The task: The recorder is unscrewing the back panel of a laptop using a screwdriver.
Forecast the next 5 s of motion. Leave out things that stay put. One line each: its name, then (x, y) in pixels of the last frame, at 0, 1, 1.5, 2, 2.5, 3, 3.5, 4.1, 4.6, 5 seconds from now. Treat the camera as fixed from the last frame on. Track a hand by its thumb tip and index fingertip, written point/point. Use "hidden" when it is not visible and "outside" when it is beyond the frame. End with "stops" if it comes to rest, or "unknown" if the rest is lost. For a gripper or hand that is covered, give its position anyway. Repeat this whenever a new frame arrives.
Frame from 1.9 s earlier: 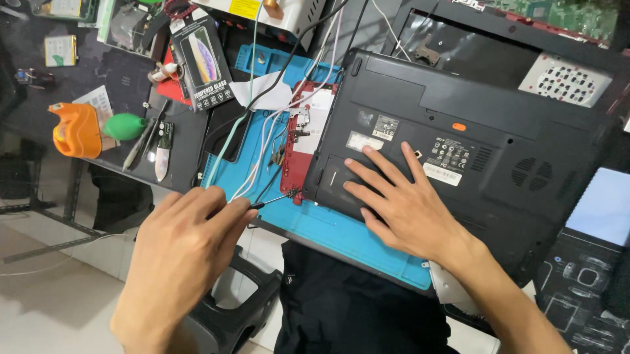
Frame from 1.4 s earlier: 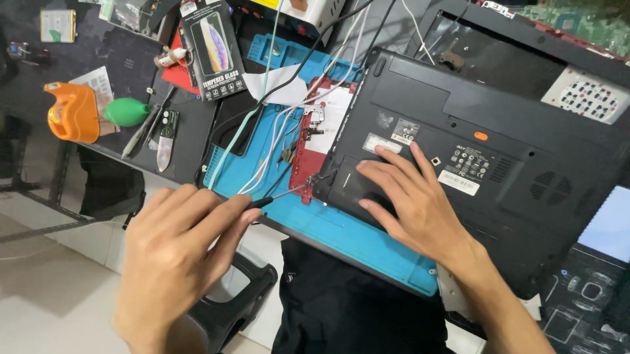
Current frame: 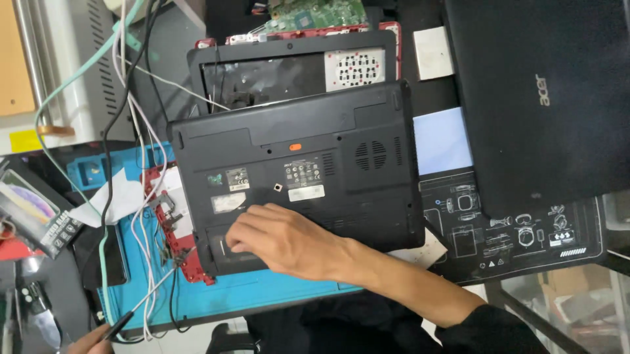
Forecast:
black-handled screwdriver with screws on its tip: (126, 318) (301, 215) (316, 212) (319, 216) (361, 247) (406, 235) (376, 241) (369, 237) (381, 230) (386, 227)
left hand: (53, 317)/(51, 306) (278, 230)/(280, 205) (294, 223)/(293, 202) (297, 228)/(295, 204) (332, 268)/(342, 245) (415, 278)/(396, 256) (359, 278)/(352, 273) (345, 264)/(338, 259) (360, 260)/(362, 239) (365, 256)/(368, 233)
right hand: (244, 251)/(238, 244) (387, 185)/(382, 175) (383, 190)/(382, 176) (383, 192)/(385, 179) (398, 179)/(391, 159) (382, 166)/(393, 125) (396, 195)/(383, 180) (382, 201)/(379, 191) stops

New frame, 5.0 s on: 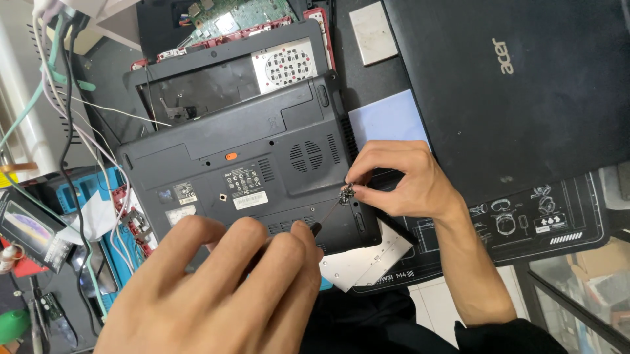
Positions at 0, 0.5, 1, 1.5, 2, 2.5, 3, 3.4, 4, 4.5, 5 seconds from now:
black-handled screwdriver with screws on its tip: (315, 228) (334, 243) hidden hidden hidden hidden hidden (300, 228) (269, 223) (261, 215) (124, 248)
left hand: (290, 261)/(293, 236) (315, 290)/(305, 281) (365, 281)/(341, 262) (356, 261)/(332, 245) (373, 276)/(339, 258) (376, 276)/(343, 258) (371, 273)/(339, 250) (263, 269)/(268, 228) (237, 246)/(246, 217) (248, 226)/(237, 218) (140, 254)/(140, 247)
right hand: (355, 187)/(352, 179) (362, 155)/(351, 137) (360, 147)/(355, 122) (360, 145)/(357, 114) (360, 146)/(357, 116) (360, 145)/(357, 116) (362, 145)/(358, 117) (364, 167)/(352, 150) (361, 198)/(348, 182) (358, 195)/(352, 180) (334, 193)/(315, 141)

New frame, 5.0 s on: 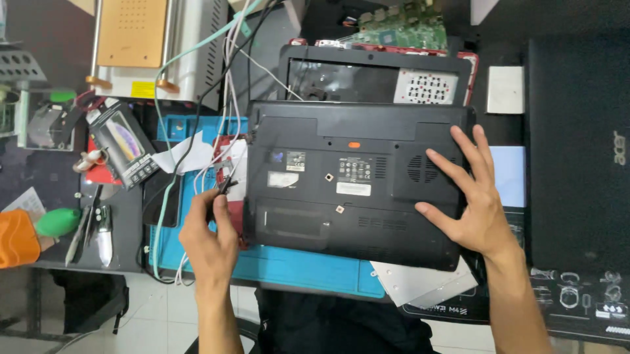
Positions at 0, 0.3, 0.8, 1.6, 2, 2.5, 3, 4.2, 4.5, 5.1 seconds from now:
black-handled screwdriver with screws on its tip: (224, 187) (200, 196) (204, 201) (211, 203) stops
black Acer laptop with orange battery latch: (354, 183) (356, 184) (364, 176) (366, 174) (370, 177) (344, 192) (328, 207) (249, 177) (229, 170) (381, 124)
left hand: (224, 199)/(222, 193) (196, 212)/(194, 211) (205, 209)/(191, 206) (284, 193)/(260, 177) (285, 194)/(258, 174) (384, 291)/(393, 240) (345, 299)/(349, 276) unknown
right hand: (420, 210)/(429, 159) (420, 201)/(458, 142) (452, 203)/(481, 168) (452, 205)/(481, 169) (463, 267)/(501, 175) (405, 300)/(469, 178) (380, 352)/(454, 196) (348, 197)/(374, 103) (338, 208)/(339, 162) (443, 162)/(444, 125)

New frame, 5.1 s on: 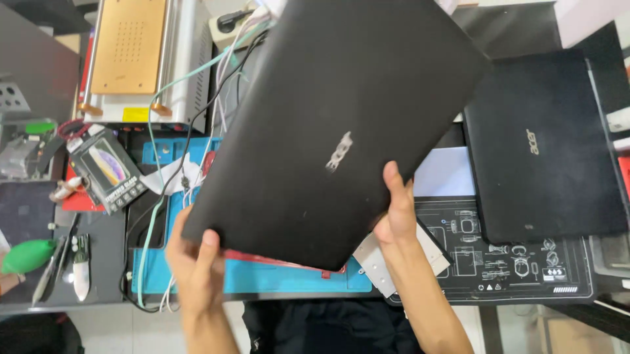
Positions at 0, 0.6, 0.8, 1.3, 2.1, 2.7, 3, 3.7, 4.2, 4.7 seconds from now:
black Acer laptop with orange battery latch: (340, 143) (363, 144) (371, 143) (383, 154) (298, 166) (339, 168) (344, 162) (356, 158) stops
silver optical disc drive: (399, 258) (399, 258) (399, 258) (399, 258) (399, 258) (399, 258) (399, 258) (398, 260) (406, 263) (409, 275)
left hand: (220, 227)/(212, 207) (285, 174)/(263, 151) (289, 178)/(264, 153) (310, 182)/(280, 146) (205, 200)/(211, 181) (256, 155)/(261, 149) (268, 147)/(263, 140) (342, 225)/(339, 220) (384, 257)/(368, 237) (390, 257)/(375, 266)
right hand: (390, 167)/(387, 142) (417, 166)/(383, 153) (430, 163)/(396, 153) (448, 165)/(411, 161) (436, 201)/(418, 180) (429, 208)/(432, 195) (443, 214)/(459, 200) (404, 266)/(442, 235) (420, 254)/(441, 237) (425, 255)/(442, 247)

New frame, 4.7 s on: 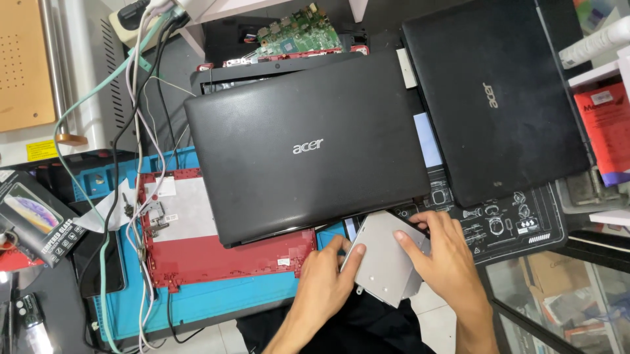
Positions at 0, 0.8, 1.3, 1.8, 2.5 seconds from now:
black Acer laptop with orange battery latch: (307, 148) (307, 148) (307, 148) (307, 148) (323, 158)
silver optical disc drive: (386, 258) (309, 231) (213, 211) (211, 205) (162, 186)
left hand: (362, 246)/(349, 256) (216, 233)/(241, 209) (170, 235)/(175, 215) (153, 205)/(131, 184) (97, 182)/(73, 165)
right hand: (398, 234)/(414, 220) (337, 259)/(332, 253) (250, 256)/(241, 229) (237, 197)/(238, 167) (351, 118)/(379, 70)

